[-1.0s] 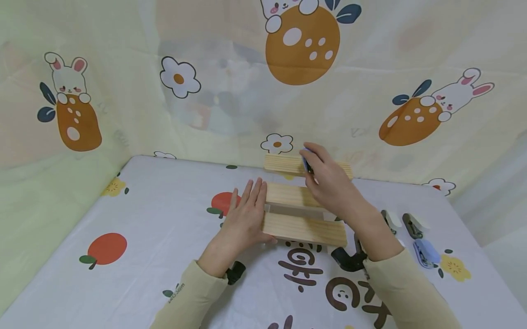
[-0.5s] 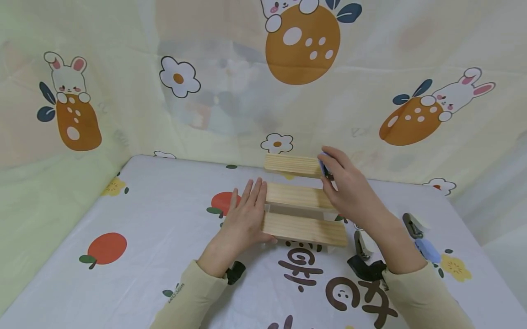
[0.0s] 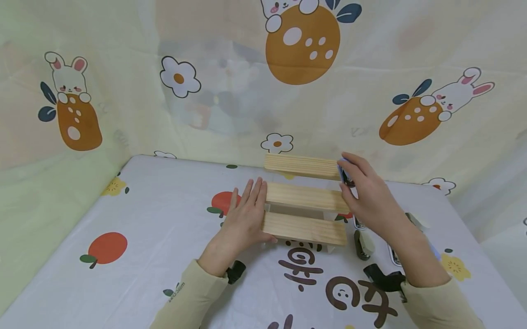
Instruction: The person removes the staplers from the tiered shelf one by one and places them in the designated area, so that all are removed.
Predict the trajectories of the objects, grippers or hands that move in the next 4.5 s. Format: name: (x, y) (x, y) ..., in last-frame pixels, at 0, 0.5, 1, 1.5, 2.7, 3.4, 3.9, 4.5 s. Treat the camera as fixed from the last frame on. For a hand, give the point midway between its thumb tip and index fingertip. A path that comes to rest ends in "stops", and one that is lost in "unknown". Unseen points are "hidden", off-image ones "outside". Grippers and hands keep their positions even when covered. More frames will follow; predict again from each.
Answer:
blue mini stapler: (346, 176) (364, 183) (381, 189) (396, 196) (434, 214) (444, 223) (443, 226) hidden
right hand: (345, 174) (362, 181) (378, 188) (392, 194) (427, 212) (438, 219) (437, 224) unknown

